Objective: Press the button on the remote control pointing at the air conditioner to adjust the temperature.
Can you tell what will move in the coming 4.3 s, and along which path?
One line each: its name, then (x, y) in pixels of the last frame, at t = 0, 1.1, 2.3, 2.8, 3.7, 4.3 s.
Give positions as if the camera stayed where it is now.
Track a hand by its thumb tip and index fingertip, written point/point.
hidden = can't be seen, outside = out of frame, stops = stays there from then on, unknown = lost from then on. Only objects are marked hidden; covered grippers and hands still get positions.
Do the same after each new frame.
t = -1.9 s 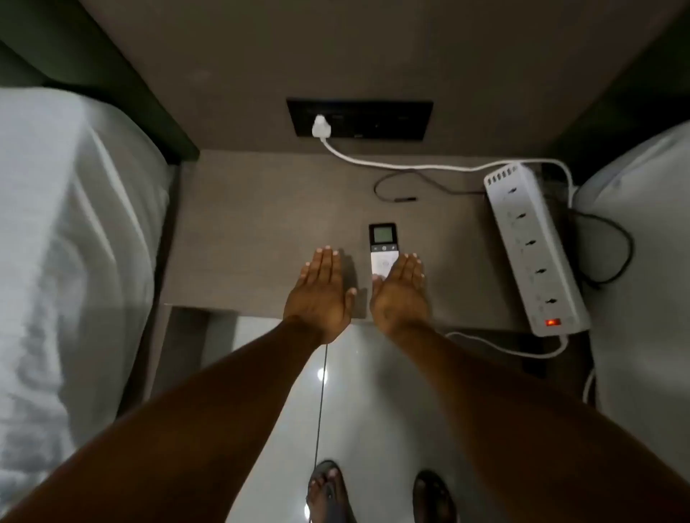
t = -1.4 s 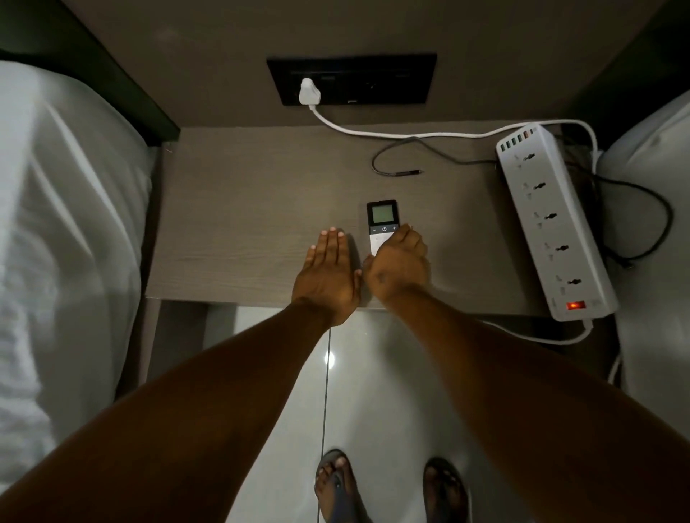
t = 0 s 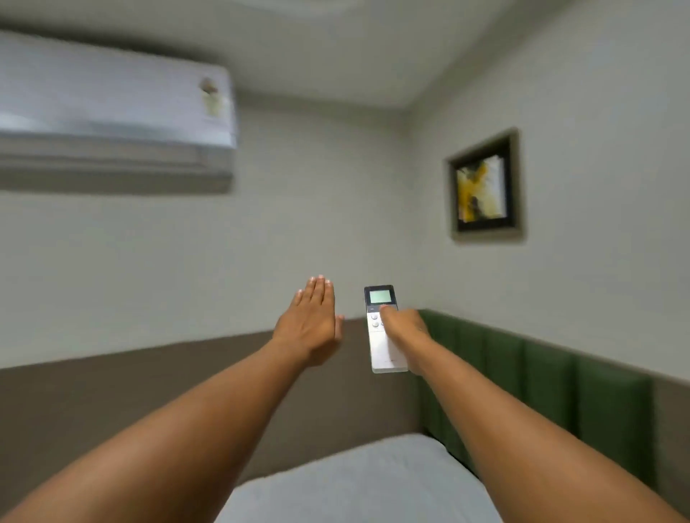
white air conditioner remote control: (385, 328) (107, 224) (125, 233) (111, 228) (124, 231) (131, 232)
left hand: (330, 303)/(315, 270) (37, 229)/(22, 189) (49, 232)/(36, 189) (41, 229)/(25, 186) (50, 231)/(36, 188) (55, 228)/(41, 185)
right hand: (376, 309)/(369, 319) (100, 205)/(96, 217) (124, 214)/(116, 226) (109, 217)/(103, 225) (120, 220)/(115, 226) (124, 215)/(124, 208)

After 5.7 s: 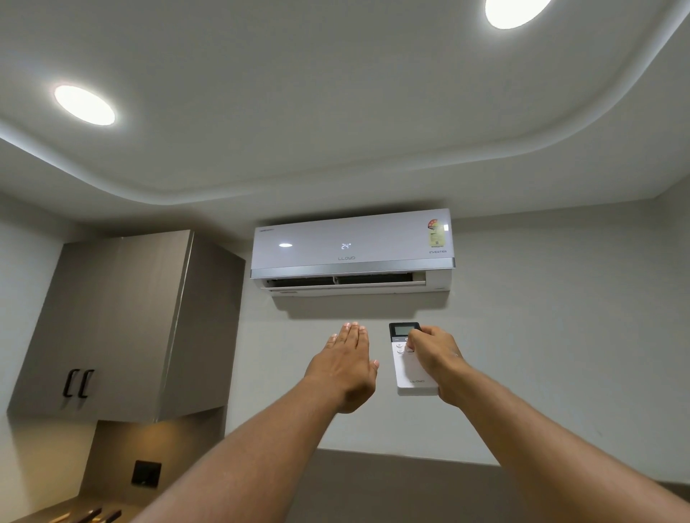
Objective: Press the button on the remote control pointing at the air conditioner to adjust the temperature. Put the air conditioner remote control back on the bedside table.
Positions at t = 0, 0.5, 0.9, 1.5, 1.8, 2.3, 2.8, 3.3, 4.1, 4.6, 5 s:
white air conditioner remote control: (411, 357) (408, 359) (409, 359) (409, 362) (410, 362) (425, 365) outside hidden hidden hidden hidden
left hand: (375, 358)/(364, 324) (372, 359)/(362, 325) (370, 358)/(358, 323) (370, 361)/(359, 326) (369, 362)/(359, 327) (386, 361)/(373, 328) (684, 401)/(634, 353) unknown
right hand: (412, 344)/(407, 338) (410, 347)/(403, 342) (411, 347)/(403, 342) (406, 345)/(408, 340) (408, 344)/(411, 340) (426, 350)/(428, 345) outside unknown

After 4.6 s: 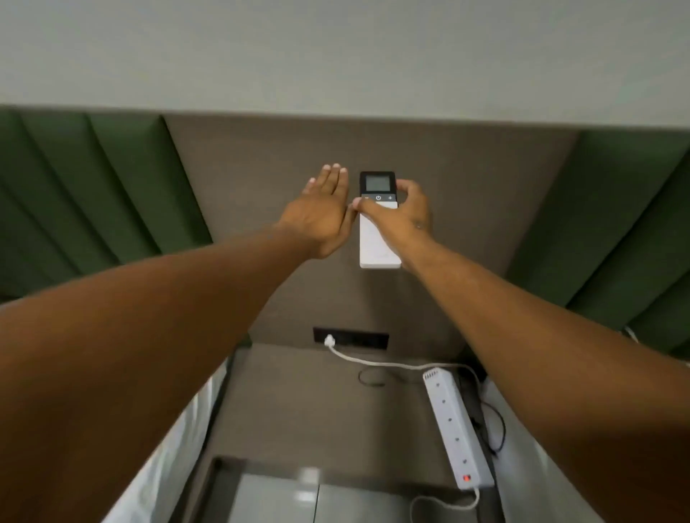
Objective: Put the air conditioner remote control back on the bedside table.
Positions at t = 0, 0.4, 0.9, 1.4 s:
white air conditioner remote control: (379, 219) (366, 388) (363, 433) (368, 433)
left hand: (355, 200)/(339, 170) (348, 389)/(340, 366) (349, 443)/(342, 422) (347, 440)/(340, 417)
right hand: (354, 199)/(389, 182) (350, 390)/(370, 364) (350, 434)/(369, 409) (356, 426)/(379, 409)

